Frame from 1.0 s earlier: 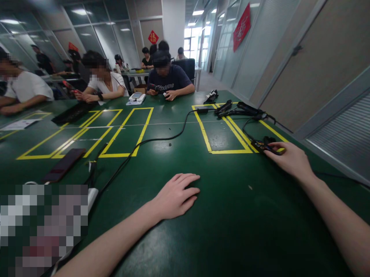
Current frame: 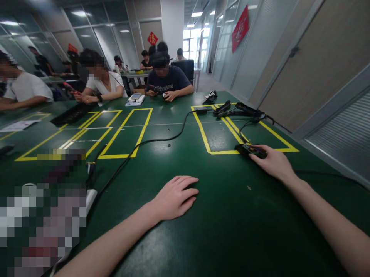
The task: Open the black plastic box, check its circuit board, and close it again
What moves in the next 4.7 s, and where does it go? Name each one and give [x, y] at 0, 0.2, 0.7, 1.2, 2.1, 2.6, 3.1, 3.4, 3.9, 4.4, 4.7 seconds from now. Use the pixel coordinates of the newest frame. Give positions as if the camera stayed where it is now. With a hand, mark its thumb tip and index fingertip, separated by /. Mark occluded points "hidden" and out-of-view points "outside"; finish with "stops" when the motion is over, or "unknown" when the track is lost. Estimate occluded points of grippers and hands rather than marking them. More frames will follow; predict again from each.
black plastic box with circuit board and power cord: [250, 151] [222, 163] [206, 196] [203, 196] [198, 191] stops
black plastic box lid: hidden hidden [204, 181] [197, 170] stops
left hand: [195, 198]/[198, 195] [194, 195]/[200, 190] [200, 209]/[202, 184] [195, 202]/[194, 193] [192, 192]/[191, 183] [193, 198]/[190, 183] [191, 197]/[193, 187] [191, 196]/[193, 187] [188, 195]/[195, 189] stops
right hand: [250, 154]/[252, 148] [223, 167]/[220, 159] [216, 199]/[201, 186] [210, 201]/[199, 188] [207, 194]/[197, 187] [210, 189]/[203, 181] [210, 190]/[204, 193] [212, 190]/[204, 194] [212, 188]/[204, 193] stops

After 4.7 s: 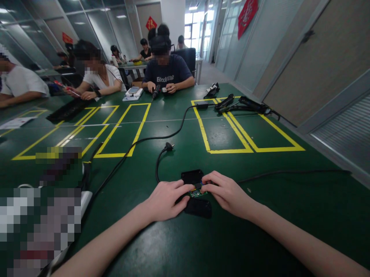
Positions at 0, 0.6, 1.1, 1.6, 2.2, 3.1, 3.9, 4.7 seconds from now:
black plastic box with circuit board and power cord: [198, 192] [199, 191] [198, 189] [199, 204] [198, 197] [197, 198] [198, 192] [197, 192]
left hand: [187, 197]/[194, 191] [188, 197]/[194, 190] [187, 192]/[192, 183] [195, 224]/[189, 198] [192, 206]/[188, 193] [184, 194]/[182, 198] [188, 191]/[180, 198] [186, 189]/[189, 184]
right hand: [210, 188]/[202, 193] [207, 185]/[206, 187] [205, 183]/[210, 186] [207, 217]/[214, 205] [209, 190]/[211, 197] [209, 191]/[210, 198] [208, 187]/[210, 193] [210, 184]/[201, 184]

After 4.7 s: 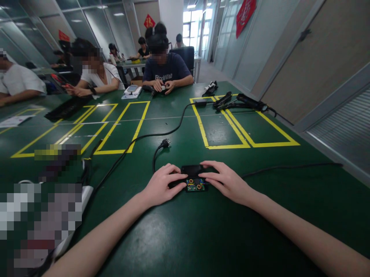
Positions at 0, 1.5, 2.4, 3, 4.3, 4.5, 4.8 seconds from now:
black plastic box lid: [193, 171] [195, 174] [195, 175] [195, 176] [196, 180] [196, 182] [196, 185]
left hand: [185, 183]/[188, 178] [187, 183]/[186, 182] [186, 184]/[186, 183] [184, 182]/[178, 184] [186, 183]/[188, 177] [185, 184]/[188, 180] [189, 195]/[189, 184]
right hand: [208, 178]/[199, 178] [206, 177]/[200, 173] [207, 177]/[199, 174] [207, 178]/[201, 174] [209, 183]/[206, 183] [208, 189]/[207, 186] [206, 192]/[209, 190]

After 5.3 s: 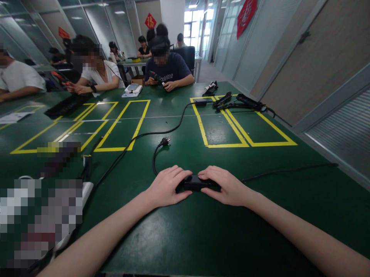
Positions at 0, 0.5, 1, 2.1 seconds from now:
right hand: [203, 189]/[200, 184] [200, 189]/[196, 181] [208, 186]/[193, 181] [198, 191]/[192, 177]

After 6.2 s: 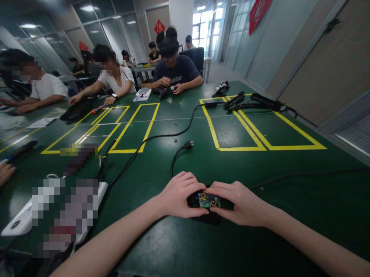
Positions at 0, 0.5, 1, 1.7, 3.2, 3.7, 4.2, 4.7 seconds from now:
black plastic box with circuit board and power cord: [209, 201] [207, 193] [207, 192] [206, 185] [208, 191] stops
left hand: [210, 214]/[207, 191] [207, 200]/[206, 182] [198, 189]/[198, 190] [196, 182]/[198, 181] [197, 189]/[196, 195] [195, 188]/[194, 190] [194, 188]/[198, 169] [194, 188]/[198, 169]
right hand: [212, 207]/[203, 198] [210, 199]/[202, 187] [214, 197]/[207, 185] [220, 186]/[216, 186] [219, 187]/[218, 192] [220, 184]/[210, 174] [217, 180]/[210, 177] [216, 180]/[208, 172]

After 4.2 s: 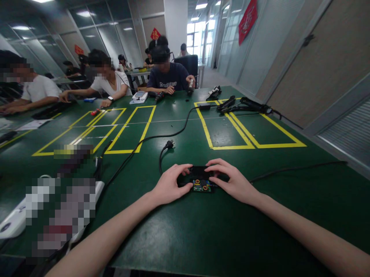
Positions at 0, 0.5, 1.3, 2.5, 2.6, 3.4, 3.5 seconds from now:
black plastic box lid: [199, 172] [201, 172] [201, 174] [202, 182] [201, 182] [204, 179] [203, 179]
left hand: [190, 185]/[193, 167] [190, 185]/[193, 167] [190, 185]/[193, 174] [200, 191]/[199, 178] [201, 191]/[199, 178] [207, 194]/[202, 168] [204, 190]/[198, 177]
right hand: [211, 177]/[204, 173] [209, 177]/[202, 169] [210, 177]/[204, 172] [207, 190]/[199, 181] stops

